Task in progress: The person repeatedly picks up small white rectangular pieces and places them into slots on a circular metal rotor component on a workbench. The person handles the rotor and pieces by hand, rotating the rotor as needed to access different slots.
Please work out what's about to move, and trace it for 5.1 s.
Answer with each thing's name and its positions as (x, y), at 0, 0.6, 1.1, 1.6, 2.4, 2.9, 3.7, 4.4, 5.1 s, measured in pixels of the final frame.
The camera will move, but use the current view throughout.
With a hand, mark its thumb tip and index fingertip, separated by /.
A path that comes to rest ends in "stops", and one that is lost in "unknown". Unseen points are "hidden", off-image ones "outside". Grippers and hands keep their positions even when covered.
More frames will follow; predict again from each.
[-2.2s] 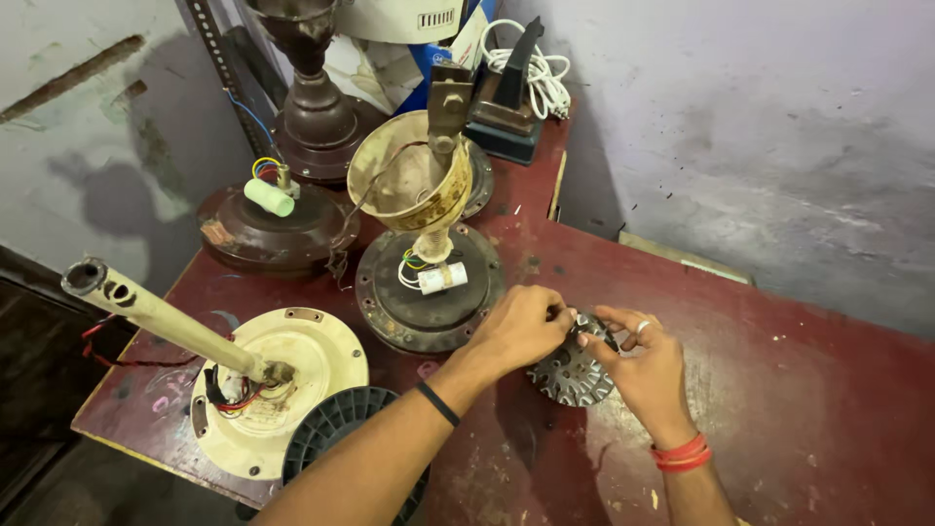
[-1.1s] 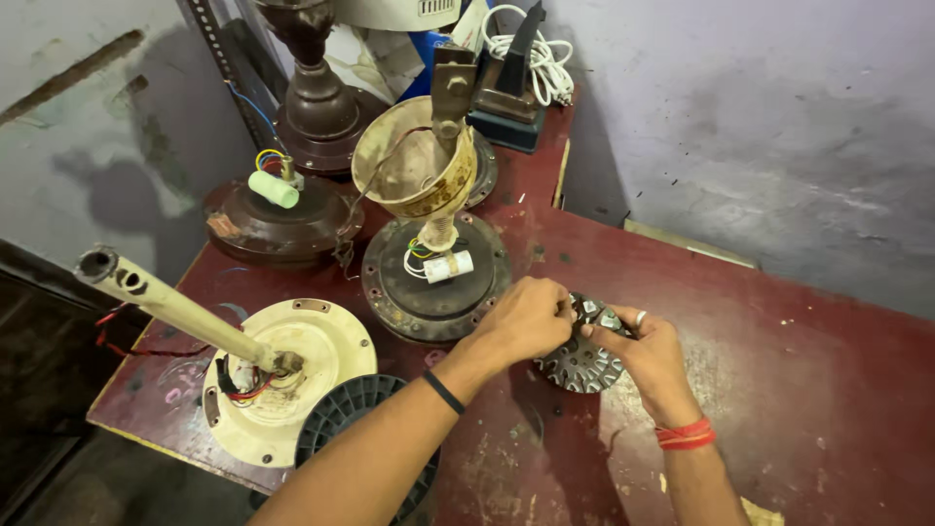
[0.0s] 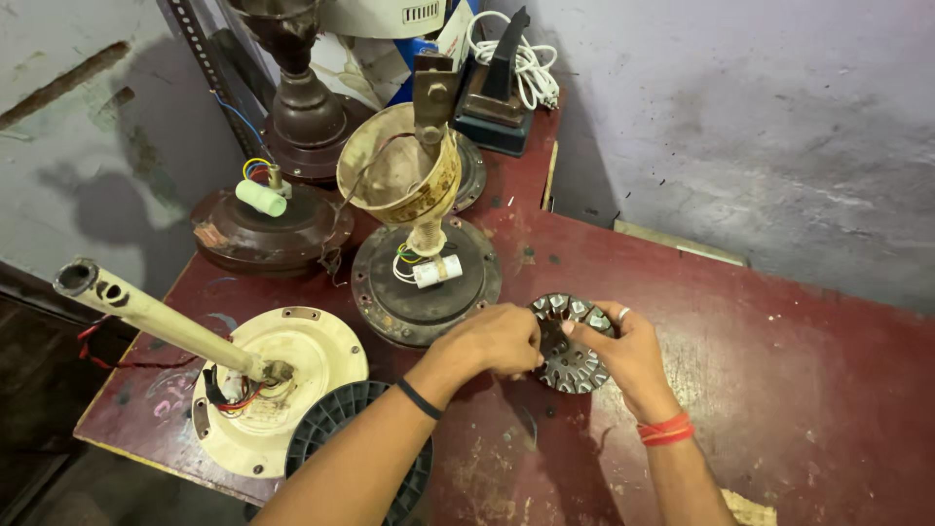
left hand: (534, 361)/(524, 366) (553, 343)/(543, 338) (556, 332)/(548, 335) (539, 354)/(535, 360) (524, 368)/(523, 373) (555, 330)/(557, 317) (553, 326)/(549, 316) (532, 343)/(538, 344) (552, 348)/(552, 346)
right hand: (571, 327)/(575, 316) (570, 328)/(571, 329) (571, 332)/(571, 332) (570, 336)/(571, 331) (572, 325)/(577, 320) (572, 326)/(575, 323) (576, 324)/(582, 313) (572, 322)/(576, 320) (564, 354)/(562, 336)

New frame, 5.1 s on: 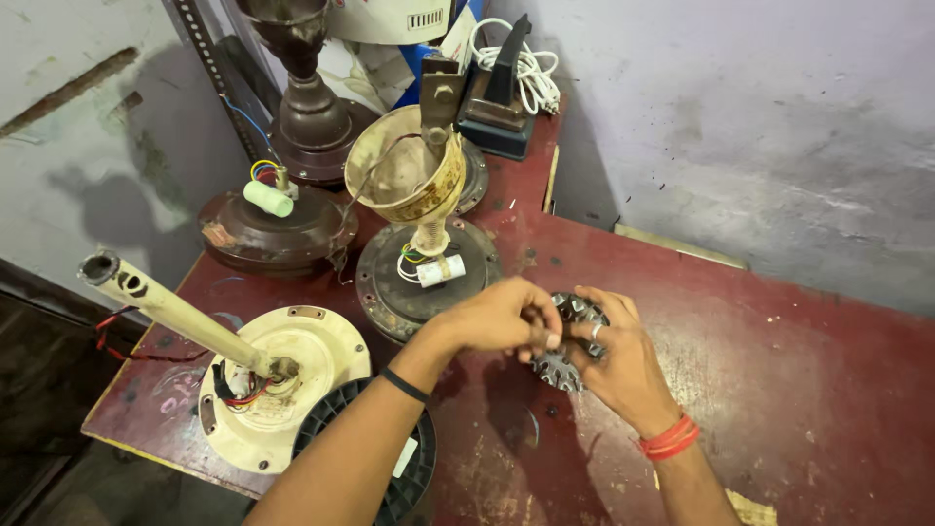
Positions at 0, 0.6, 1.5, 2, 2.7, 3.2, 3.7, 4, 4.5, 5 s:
black ribbed plastic wire spool: (364, 450) (364, 450) (359, 459) (384, 420) stops
left hand: (552, 344)/(553, 342) (566, 327)/(559, 276) outside/(358, 399) (398, 504)/(444, 387) (555, 321)/(549, 297) (559, 325)/(562, 320) (571, 296)/(570, 291) (578, 300)/(579, 293) (576, 294)/(576, 276) (558, 322)/(567, 315)
right hand: (565, 350)/(562, 333) (575, 334)/(571, 318) (574, 342)/(571, 325) (573, 346)/(569, 332) (574, 335)/(574, 317) (585, 336)/(586, 320) (583, 333)/(581, 317) (581, 330)/(581, 314) (582, 322)/(581, 304) (585, 321)/(586, 296)

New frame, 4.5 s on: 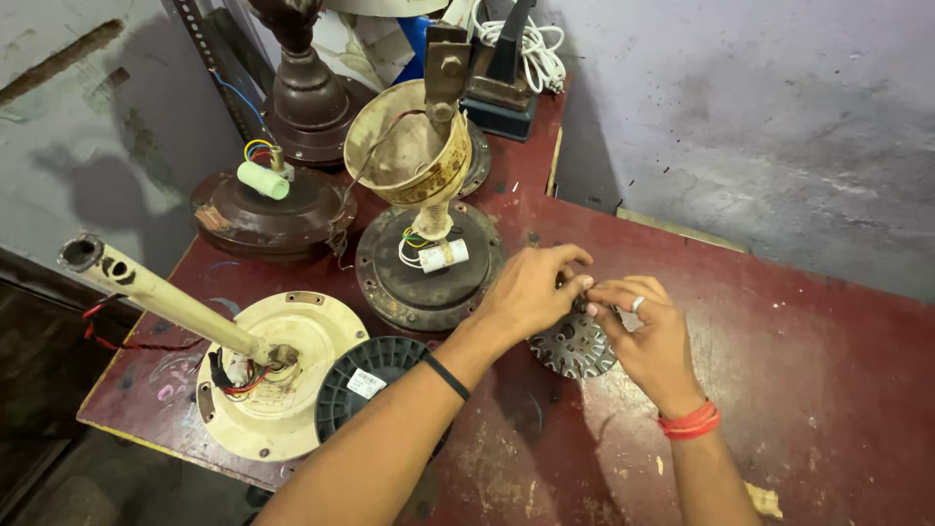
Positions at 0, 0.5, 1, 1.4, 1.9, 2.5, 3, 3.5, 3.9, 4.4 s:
left hand: (586, 284)/(585, 265) (567, 312)/(576, 305) (569, 312)/(573, 304) (562, 281)/(555, 282) (562, 294)/(562, 292) (547, 330)/(552, 329) (542, 346)/(547, 339) (540, 347)/(548, 344) (534, 339)/(536, 338) (570, 328)/(562, 323)
right hand: (590, 312)/(590, 294) (594, 311)/(596, 285) (592, 306)/(605, 292) (593, 308)/(600, 294) (582, 312)/(584, 302) (583, 318)/(584, 313) (580, 319)/(583, 312) (585, 312)/(588, 307) (583, 321)/(587, 308) (581, 318)/(595, 300)

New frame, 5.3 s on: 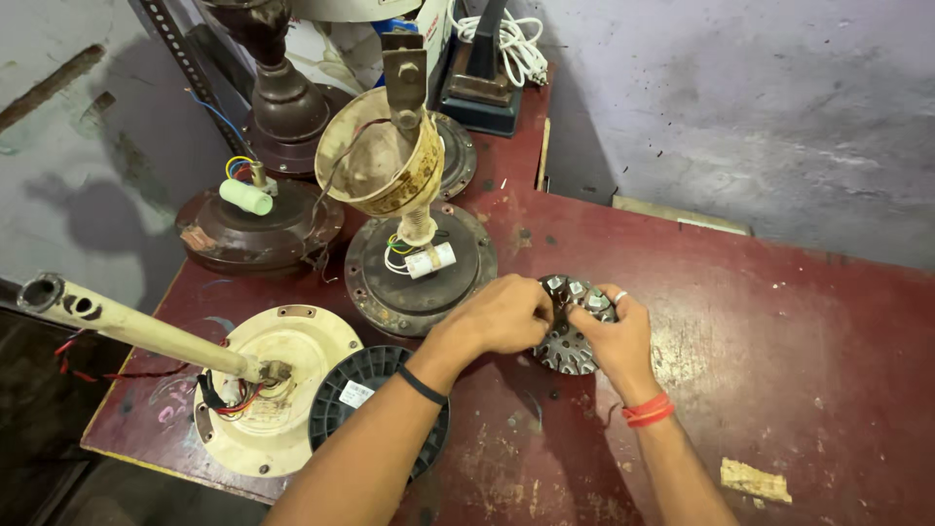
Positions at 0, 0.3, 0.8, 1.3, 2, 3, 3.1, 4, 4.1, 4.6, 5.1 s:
left hand: (534, 325)/(542, 325) (530, 331)/(538, 333) (517, 342)/(523, 349) (545, 339)/(549, 349) (547, 287)/(556, 274) (546, 281)/(549, 266) (549, 282)/(550, 267) (548, 277)/(547, 264) (551, 278)/(549, 265) (553, 304)/(546, 288) (552, 302)/(556, 291)
right hand: (572, 305)/(577, 299) (571, 304)/(576, 306) (567, 307)/(572, 309) (565, 339)/(559, 312) (565, 318)/(566, 304) (572, 312)/(577, 277) (571, 310)/(581, 277) (565, 310)/(566, 290) (564, 311)/(565, 292) (566, 322)/(563, 305) (579, 326)/(567, 294)

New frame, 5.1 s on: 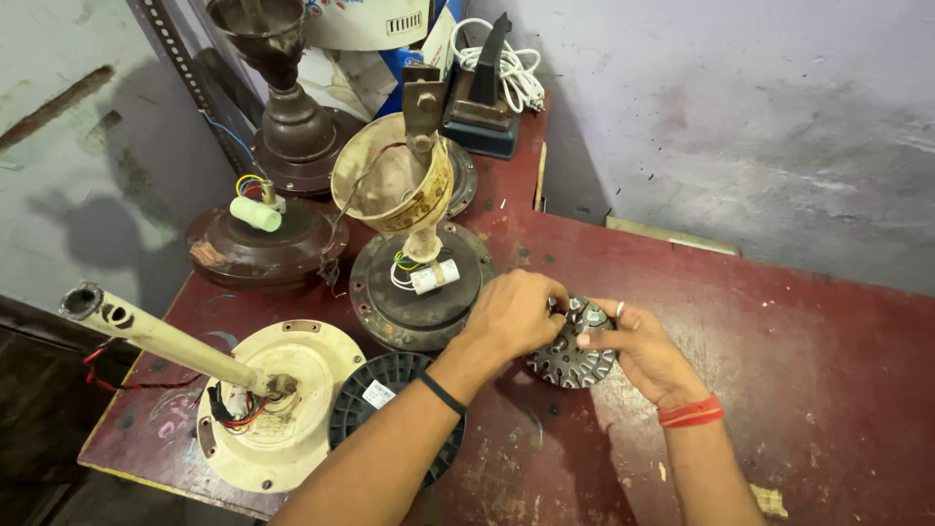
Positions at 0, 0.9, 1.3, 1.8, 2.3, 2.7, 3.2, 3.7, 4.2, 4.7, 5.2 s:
left hand: (559, 315)/(562, 305) (559, 314)/(560, 309) (557, 316)/(561, 308) (557, 317)/(554, 317) (557, 323)/(562, 318) (555, 331)/(558, 327) (562, 322)/(552, 305) (559, 325)/(574, 294) (561, 312)/(578, 290) (578, 337)/(586, 298) (572, 334)/(589, 303)
right hand: (583, 339)/(571, 308) (582, 315)/(573, 310) (576, 334)/(574, 307) (579, 334)/(572, 309) (580, 336)/(572, 305) (579, 332)/(573, 306) (577, 333)/(575, 308) (578, 319)/(580, 304) (583, 334)/(579, 307) (597, 319)/(582, 310) (574, 328)/(565, 315)

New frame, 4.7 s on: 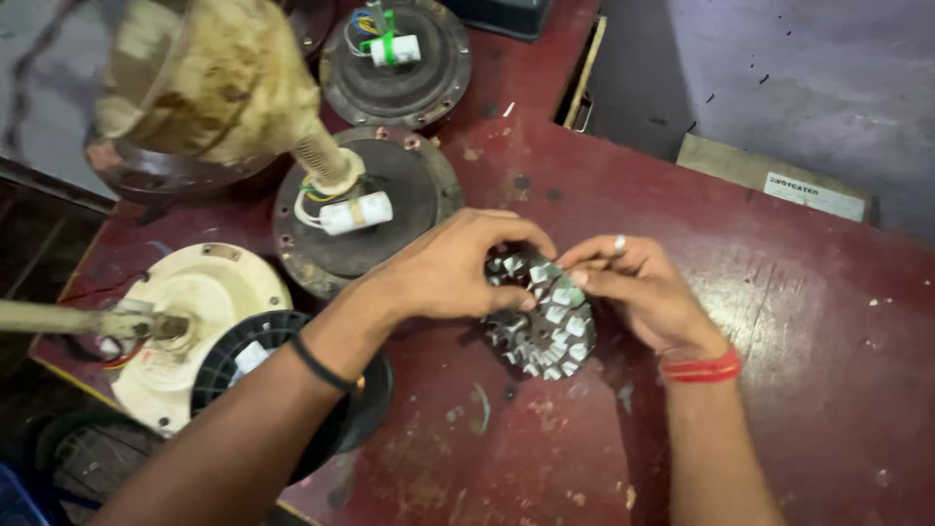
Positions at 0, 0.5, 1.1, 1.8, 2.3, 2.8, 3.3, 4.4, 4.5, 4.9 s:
round slotted metal rotor: (541, 314) (538, 319) (528, 321) (525, 321) (526, 320) (528, 323) (535, 330) stops
left hand: (533, 311)/(553, 257) (523, 308)/(553, 267) (512, 314)/(522, 259) (479, 316)/(450, 299) (498, 286)/(466, 322) (513, 317)/(467, 321) (510, 324)/(481, 301) (500, 293)/(485, 303) (504, 291)/(484, 303) (497, 290)/(489, 297)
right hand: (581, 279)/(563, 265) (555, 285)/(543, 269) (560, 274)/(539, 272) (560, 269)/(540, 263) (560, 265)/(538, 257) (549, 261)/(534, 264) (555, 267)/(543, 271) (570, 276)/(558, 278) stops

